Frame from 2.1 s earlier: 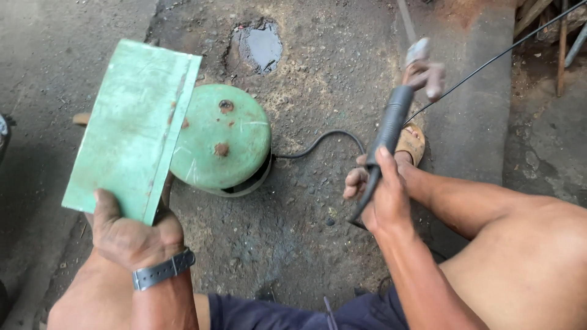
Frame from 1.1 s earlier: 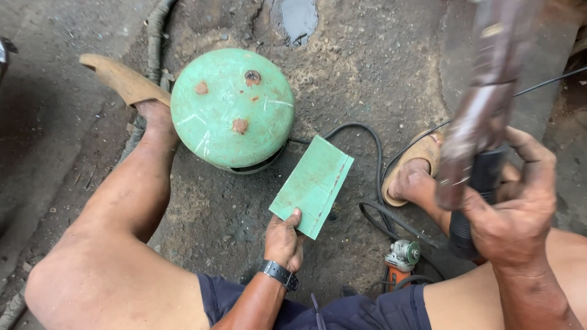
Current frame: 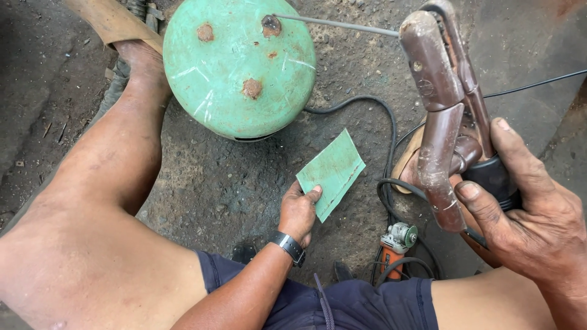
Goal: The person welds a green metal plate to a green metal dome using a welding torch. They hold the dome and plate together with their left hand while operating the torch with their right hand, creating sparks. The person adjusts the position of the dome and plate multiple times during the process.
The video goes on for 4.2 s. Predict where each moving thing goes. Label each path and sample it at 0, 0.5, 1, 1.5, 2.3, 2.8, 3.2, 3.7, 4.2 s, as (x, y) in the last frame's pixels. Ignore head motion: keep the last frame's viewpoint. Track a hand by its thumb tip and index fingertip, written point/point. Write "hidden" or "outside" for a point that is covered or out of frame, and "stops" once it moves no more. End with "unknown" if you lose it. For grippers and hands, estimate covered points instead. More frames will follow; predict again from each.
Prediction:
green rectangular metal plate: (331, 174) (332, 173) (332, 172) (333, 166) (321, 131) (326, 138) (313, 121) (309, 117) (307, 116)
brown and black welding electrode holder with rod: (459, 128) (446, 130) (448, 132) (463, 163) (464, 144) (469, 149) (500, 138) (505, 136) (496, 139)
left hand: (319, 188)/(317, 174) (321, 188)/(318, 173) (320, 187)/(318, 173) (319, 183)/(316, 170) (300, 165)/(294, 152) (305, 168)/(299, 154) (288, 156)/(281, 143) (271, 150)/(266, 139) (267, 150)/(259, 137)
right hand: (466, 187)/(503, 128) (459, 188)/(493, 131) (460, 190)/(495, 133) (465, 178)/(456, 158) (464, 204)/(497, 150) (461, 184)/(492, 135) (483, 191)/(527, 140) (485, 194)/(530, 139) (480, 196)/(526, 141)

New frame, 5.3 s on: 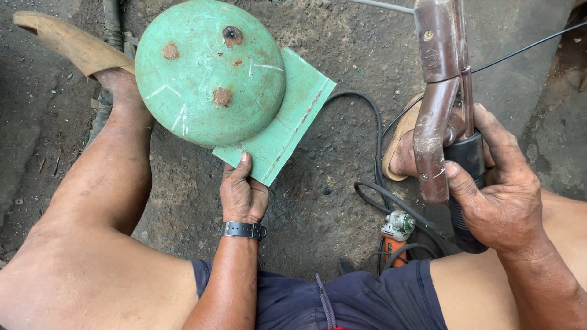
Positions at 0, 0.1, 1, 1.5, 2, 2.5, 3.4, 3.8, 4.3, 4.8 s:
brown and black welding electrode holder with rod: (449, 117) (448, 118) (513, 175) (455, 177) (438, 166) (440, 163) (425, 164) (418, 165) (383, 161) (371, 157)
right hand: (450, 166)/(480, 113) (448, 166)/(479, 113) (462, 204)/(477, 172) (427, 193)/(439, 186) (422, 187)/(436, 179) (418, 182)/(429, 180) (414, 184)/(426, 168) (407, 188)/(422, 171) (376, 203)/(398, 169) (367, 194)/(386, 162)

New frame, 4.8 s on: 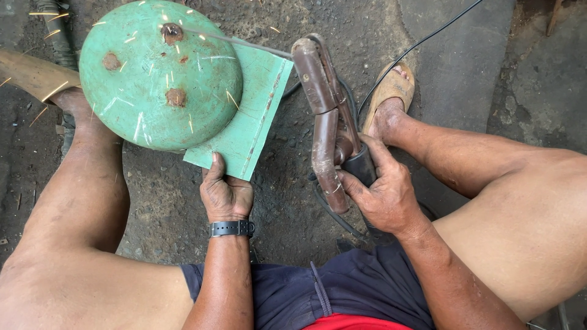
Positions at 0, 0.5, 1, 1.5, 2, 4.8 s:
brown and black welding electrode holder with rod: (335, 133) (330, 135) (364, 142) (388, 128) (388, 134) hidden
left hand: (216, 151)/(208, 144) (217, 151)/(209, 145) (216, 152)/(209, 147) (216, 152)/(208, 145) (215, 152)/(209, 147) (235, 140)/(232, 139)
right hand: (337, 171)/(351, 136) (333, 171)/(345, 141) (356, 169)/(368, 146) (377, 157)/(387, 133) (381, 146)/(389, 130) unknown

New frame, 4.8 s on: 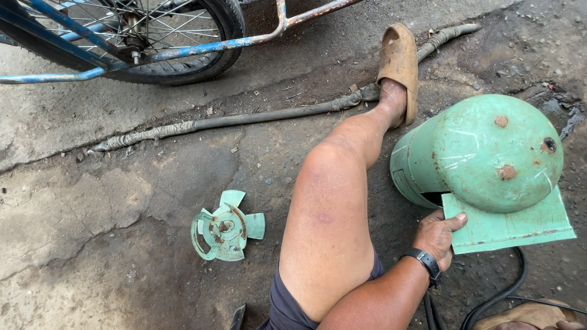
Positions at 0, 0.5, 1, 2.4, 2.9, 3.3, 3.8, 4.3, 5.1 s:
green rectangular metal plate: (509, 223) (507, 224) (503, 223) (503, 219) (503, 224) (500, 223) (497, 223) (492, 218) (489, 218)
left hand: (466, 217)/(461, 213) (463, 216)/(459, 210) (460, 220)/(457, 211) (454, 216)/(451, 206) (453, 217)/(450, 206) (453, 217)/(449, 205) (448, 213)/(442, 201) (445, 210)/(438, 199) (443, 210)/(436, 197)

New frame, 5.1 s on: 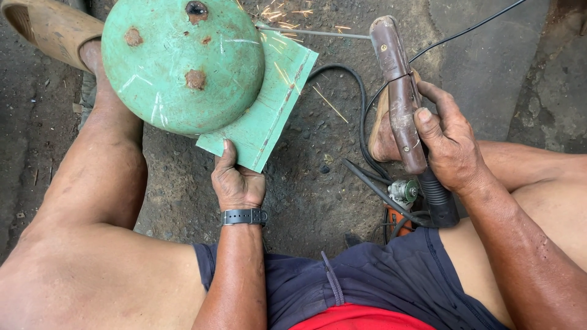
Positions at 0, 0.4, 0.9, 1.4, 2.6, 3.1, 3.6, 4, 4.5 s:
brown and black welding electrode holder with rod: (408, 119) (417, 123) (391, 106) (421, 112) (405, 118) (399, 113) (436, 108) (418, 122) (414, 127)
right hand: (422, 111)/(421, 85) (432, 95)/(415, 104) (400, 136)/(419, 83) (435, 110)/(430, 83) (420, 116)/(416, 91) (410, 120)/(409, 101) (459, 91)/(432, 110) (434, 103)/(414, 115) (428, 104)/(411, 117)

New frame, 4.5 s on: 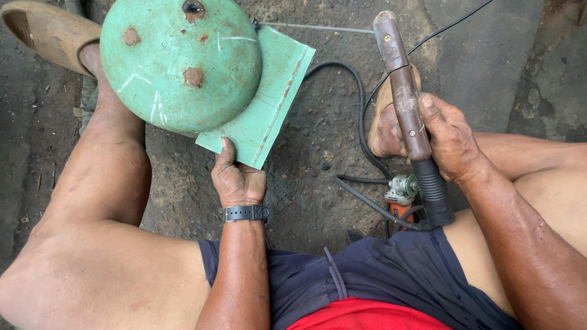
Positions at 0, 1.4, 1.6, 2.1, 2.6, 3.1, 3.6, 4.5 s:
brown and black welding electrode holder with rod: (411, 119) (411, 118) (417, 123) (415, 111) (405, 114) (403, 115) (402, 116) (419, 106)
right hand: (424, 95)/(408, 109) (421, 94)/(400, 101) (427, 87)/(391, 107) (428, 96)/(410, 102) (418, 102)/(401, 101) (413, 101)/(396, 104) (413, 104)/(397, 106) (437, 89)/(414, 102)

